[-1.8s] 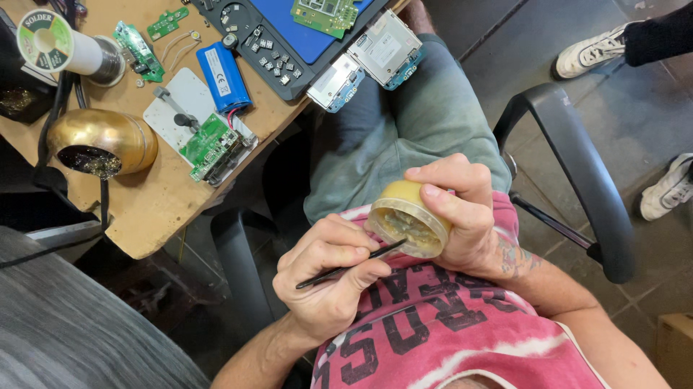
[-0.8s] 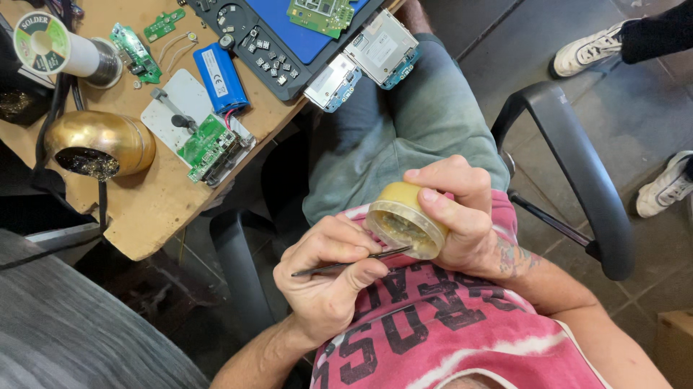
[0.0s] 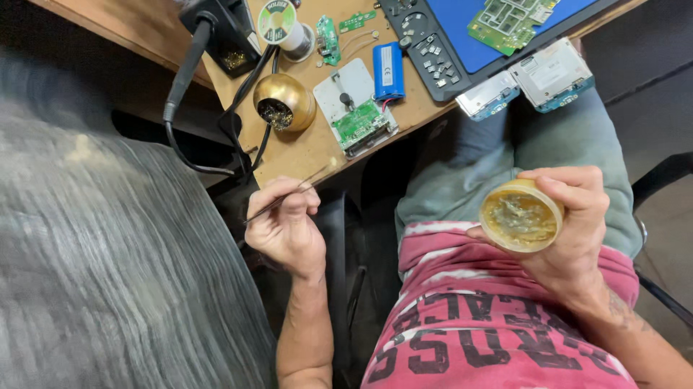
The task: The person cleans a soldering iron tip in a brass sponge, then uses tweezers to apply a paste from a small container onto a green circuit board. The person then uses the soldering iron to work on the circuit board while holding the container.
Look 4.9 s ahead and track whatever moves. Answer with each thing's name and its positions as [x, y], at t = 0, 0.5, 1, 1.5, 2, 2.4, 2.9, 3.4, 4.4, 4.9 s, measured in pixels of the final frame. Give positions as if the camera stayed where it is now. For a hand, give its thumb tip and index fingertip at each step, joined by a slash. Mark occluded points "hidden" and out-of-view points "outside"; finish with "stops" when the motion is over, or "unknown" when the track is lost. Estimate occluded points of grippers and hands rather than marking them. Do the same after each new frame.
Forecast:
black tweezers: [288, 194] [319, 186] [326, 177] [324, 178] [330, 177] [336, 176] [338, 182] [305, 178] [328, 175] [321, 177]
left hand: [303, 195]/[301, 196] [328, 193]/[329, 187] [330, 189]/[336, 186] [325, 193]/[337, 189] [318, 194]/[345, 188] [325, 192]/[350, 188] [325, 200]/[351, 196] [312, 187]/[321, 178] [325, 188]/[330, 182] [322, 186]/[325, 180]
right hand: [473, 245]/[524, 193] [473, 243]/[534, 188] [476, 243]/[540, 188] [477, 244]/[540, 188] [476, 244]/[539, 190] [473, 245]/[531, 210] [471, 246]/[530, 203] [474, 247]/[529, 192] stops

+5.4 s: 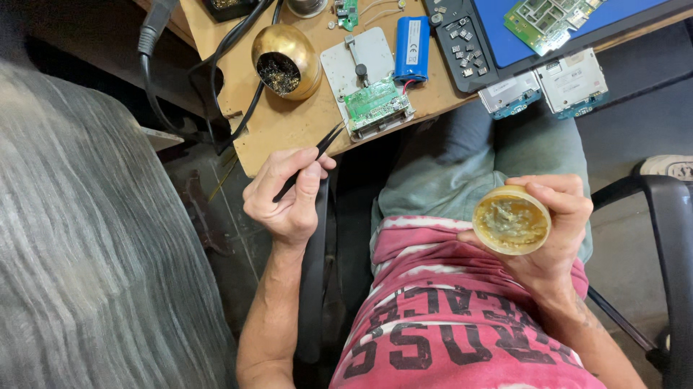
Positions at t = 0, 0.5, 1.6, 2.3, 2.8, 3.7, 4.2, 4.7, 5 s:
black tweezers: [310, 160] [310, 154] [323, 143] [379, 157] [399, 110] [397, 195] [411, 213] [431, 172] [433, 151]
small round jar of yellow flux paste: [511, 220] [511, 221] [505, 222] [515, 191] outside [614, 36] outside outside [685, 42]
left hand: [314, 167]/[317, 162] [315, 162]/[314, 157] [326, 149]/[326, 143] [371, 175]/[372, 164] [397, 144]/[386, 123] [412, 197]/[407, 192] [426, 237]/[410, 228] [447, 191]/[435, 182] [454, 176]/[441, 162]
right hand: [463, 246]/[527, 195] [463, 249]/[521, 195] [457, 249]/[522, 194] [457, 220]/[526, 161] [617, 175]/outside [592, 137]/outside unknown

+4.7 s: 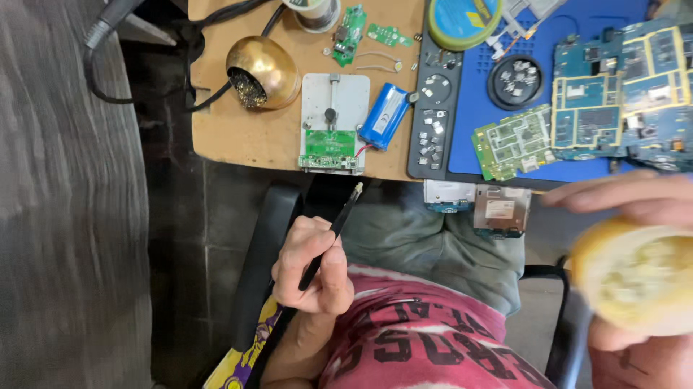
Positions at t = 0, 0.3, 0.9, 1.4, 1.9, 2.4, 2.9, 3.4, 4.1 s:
black tweezers: [334, 233] [350, 211] [357, 197] [358, 198] [358, 199] [358, 197] [336, 193] [306, 172] [314, 163]
small round jar of yellow flux paste: [637, 276] [575, 237] [569, 216] [554, 210] [552, 210] [553, 210] [556, 213] [564, 208] [555, 209]
left hand: [337, 257]/[333, 244] [354, 243]/[352, 224] [359, 231]/[366, 215] [363, 233]/[364, 215] [363, 233]/[364, 216] [361, 233]/[365, 216] [333, 222]/[340, 205] [291, 183]/[299, 175] [291, 166]/[307, 167]
right hand: [573, 329]/[595, 223] [544, 289]/[548, 203] [551, 250]/[547, 180] [536, 243]/[542, 177] [534, 248]/[541, 178] [538, 242]/[540, 177] [539, 247]/[539, 181] [548, 262]/[551, 175] [538, 252]/[540, 174]

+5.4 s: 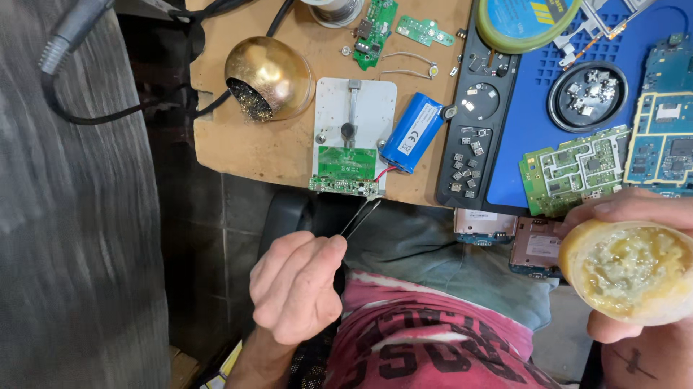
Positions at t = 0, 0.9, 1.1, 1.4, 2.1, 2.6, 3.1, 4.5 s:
black tweezers: [353, 224] [359, 223] [359, 223] [357, 223] [353, 229] [279, 206] [303, 223] [320, 224]
small round jar of yellow flux paste: [630, 270] [628, 272] [627, 273] [628, 272] [629, 274] [626, 271] [644, 283] [622, 276]
left hand: [317, 264]/[339, 248] [325, 268]/[350, 246] [327, 270]/[348, 246] [325, 274]/[348, 248] [320, 271]/[338, 255] [272, 220]/[279, 209] [278, 253]/[280, 241] [308, 259]/[302, 238]
right hand: [607, 327]/[604, 219] [604, 330]/[604, 220] [605, 330]/[604, 221] [603, 327]/[603, 217] [606, 324]/[605, 219] [621, 284]/[613, 224] [635, 242]/[607, 238] [605, 247]/[613, 211]

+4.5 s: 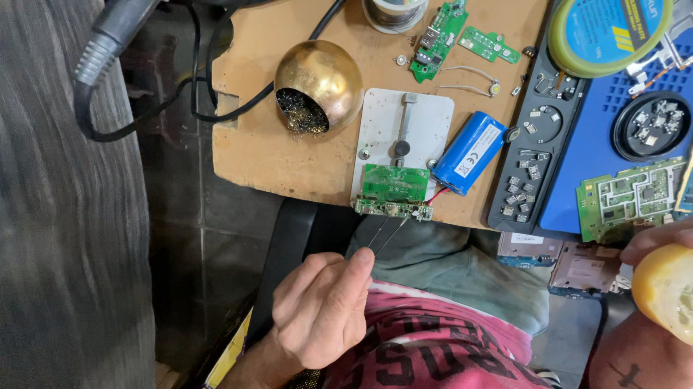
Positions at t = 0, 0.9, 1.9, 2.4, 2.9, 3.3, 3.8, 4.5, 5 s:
black tweezers: [379, 240] [348, 206] [341, 204] [364, 207] [362, 209] [369, 206] stops
small round jar of yellow flux paste: [667, 290] [672, 280] [664, 281] [658, 279] [658, 280] [653, 281] stops
left hand: [364, 279]/[361, 257] [340, 219]/[339, 205] [334, 211]/[337, 207] [338, 219]/[343, 216] [328, 207]/[347, 222] [333, 201]/[352, 219] [335, 203]/[353, 222] [335, 200]/[352, 219] [337, 199]/[350, 217]
right hand: [652, 261]/[655, 224] [659, 251]/[651, 253] [683, 265]/[661, 231] outside/[647, 220] [666, 273]/[649, 226] [656, 241]/[624, 253] [627, 261]/[622, 254] [628, 262]/[617, 248] [632, 267]/[622, 257]

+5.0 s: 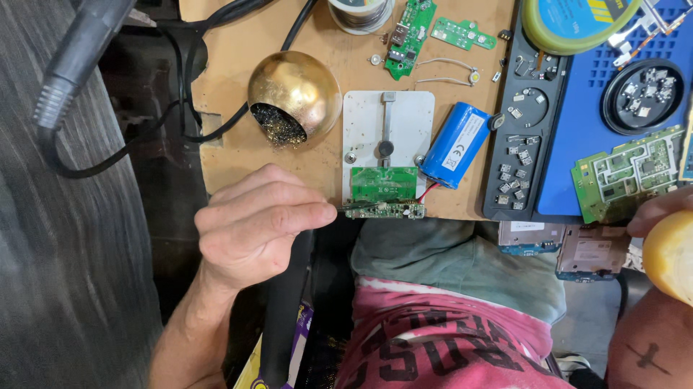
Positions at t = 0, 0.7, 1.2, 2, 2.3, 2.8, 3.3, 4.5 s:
black tweezers: [349, 209] [342, 209] [337, 215] [331, 215] [335, 212] [330, 210] [331, 212] [320, 209]
left hand: [317, 203]/[332, 219] [315, 213]/[334, 223] [334, 225]/[339, 229] [317, 216]/[332, 227] [317, 215]/[339, 226] [315, 213]/[335, 223] [323, 218]/[339, 225] [309, 213]/[331, 222]
right hand: [645, 240]/[633, 230] [652, 250]/[635, 232] [645, 242]/[627, 233] [646, 251]/[633, 231] [678, 209]/[636, 224] [653, 247]/[638, 230] stops

